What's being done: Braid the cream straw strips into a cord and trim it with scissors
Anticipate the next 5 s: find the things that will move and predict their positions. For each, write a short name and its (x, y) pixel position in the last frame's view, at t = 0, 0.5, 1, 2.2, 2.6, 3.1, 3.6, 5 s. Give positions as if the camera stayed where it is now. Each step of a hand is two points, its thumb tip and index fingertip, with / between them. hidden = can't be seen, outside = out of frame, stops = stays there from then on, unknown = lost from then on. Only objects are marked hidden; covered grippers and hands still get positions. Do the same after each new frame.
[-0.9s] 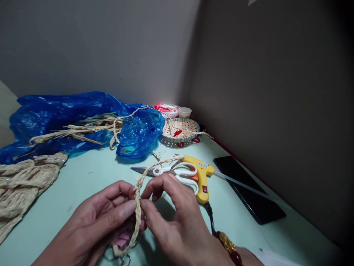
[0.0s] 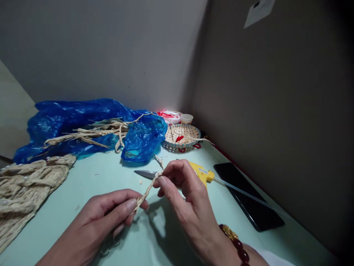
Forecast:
braided cream straw cord: (145, 195) (146, 201) (116, 162) (132, 196) (120, 184) (115, 170) (110, 156) (112, 157)
white-handled scissors: (149, 174) (149, 174) (149, 174) (149, 174) (162, 180) (161, 175) (169, 149) (162, 176)
pink binder clip: hidden hidden (78, 187) (85, 179) hidden hidden hidden hidden
left hand: (141, 200)/(144, 201) (140, 210)/(132, 237) (93, 164)/(99, 176) (128, 195)/(133, 205) (119, 179)/(119, 192) (108, 170)/(113, 176) (100, 160)/(103, 166) (101, 167)/(114, 165)
right hand: (161, 179)/(162, 180) (158, 177)/(165, 177) (158, 175)/(153, 184) (141, 197)/(142, 182) (179, 188)/(180, 189) (186, 186)/(179, 181) (184, 170)/(181, 159) (180, 185)/(164, 160)

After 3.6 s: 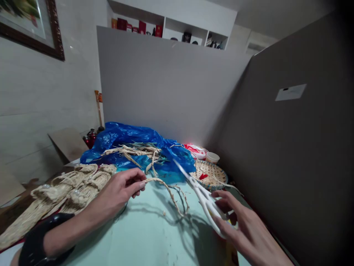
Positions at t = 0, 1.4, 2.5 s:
braided cream straw cord: (154, 180) (165, 184) (165, 189)
white-handled scissors: (196, 186) (189, 214) (198, 205)
left hand: (148, 181)/(146, 186) (160, 191)/(162, 190) (157, 192)/(160, 194)
right hand: (215, 216)/(210, 201) (210, 232)/(201, 200) (194, 220)/(192, 209)

